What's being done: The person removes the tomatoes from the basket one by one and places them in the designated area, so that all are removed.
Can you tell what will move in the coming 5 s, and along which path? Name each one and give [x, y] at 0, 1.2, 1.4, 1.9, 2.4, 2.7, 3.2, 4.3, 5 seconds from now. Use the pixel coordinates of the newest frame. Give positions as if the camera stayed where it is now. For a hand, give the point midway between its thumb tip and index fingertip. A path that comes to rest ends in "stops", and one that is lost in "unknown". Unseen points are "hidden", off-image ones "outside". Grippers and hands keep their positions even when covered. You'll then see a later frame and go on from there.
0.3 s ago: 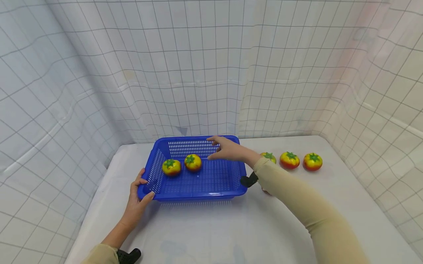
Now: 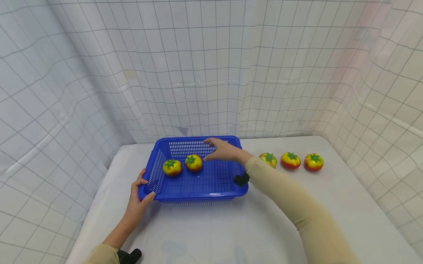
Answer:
right hand: [197, 151] [189, 159] [188, 159] [187, 161] [185, 162] [186, 162] [184, 163] [185, 164] [188, 157]

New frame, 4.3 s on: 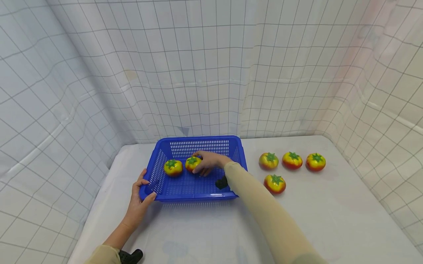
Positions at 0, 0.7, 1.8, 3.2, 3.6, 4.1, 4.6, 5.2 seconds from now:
yellow and red tomato with green stem: [194, 165] [197, 157] [205, 155] [234, 151] [246, 152] [260, 156] [277, 160] [293, 163]
right hand: [186, 165] [189, 157] [198, 154] [227, 151] [238, 151] [254, 154] [269, 158] [285, 164]

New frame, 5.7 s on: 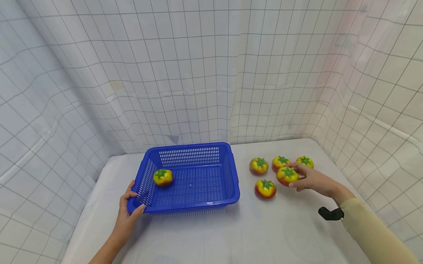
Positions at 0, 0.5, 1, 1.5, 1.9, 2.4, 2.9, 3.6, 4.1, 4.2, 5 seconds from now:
yellow and red tomato with green stem: [288, 176] [290, 182] [291, 184] [291, 185] [291, 185] [290, 186] stops
right hand: [281, 176] [284, 181] [285, 183] [284, 184] [284, 184] [284, 185] [283, 186] [284, 186] [284, 185] [285, 185] [294, 180]

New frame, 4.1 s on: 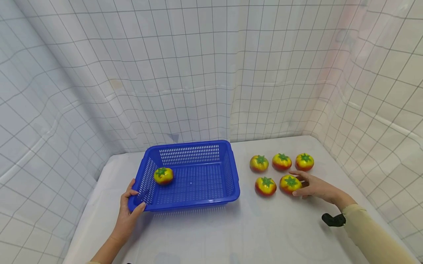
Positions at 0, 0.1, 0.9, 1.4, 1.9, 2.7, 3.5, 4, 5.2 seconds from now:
right hand: [284, 183] [285, 182] [294, 177] [282, 166] [236, 157] [178, 161] [165, 168] [164, 169] [158, 175]

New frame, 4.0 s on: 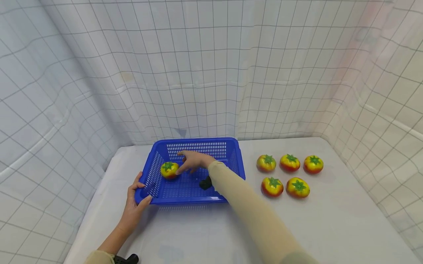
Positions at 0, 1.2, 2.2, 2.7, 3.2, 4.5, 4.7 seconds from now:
yellow and red tomato with green stem: [170, 170] [169, 170] [169, 169] [176, 159] [187, 154] [245, 156] [253, 157]
right hand: [170, 164] [165, 169] [163, 169] [170, 160] [181, 155] [238, 155] [246, 156]

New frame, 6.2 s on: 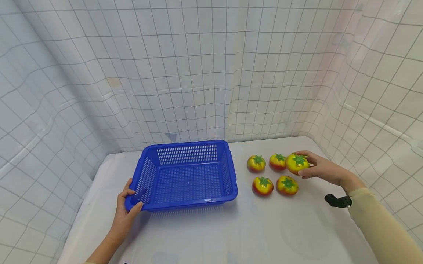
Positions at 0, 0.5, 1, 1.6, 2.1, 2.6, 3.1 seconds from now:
yellow and red tomato with green stem: [297, 164] [306, 169] [310, 175] [313, 181] stops
right hand: [289, 163] [299, 168] [303, 174] [305, 179] stops

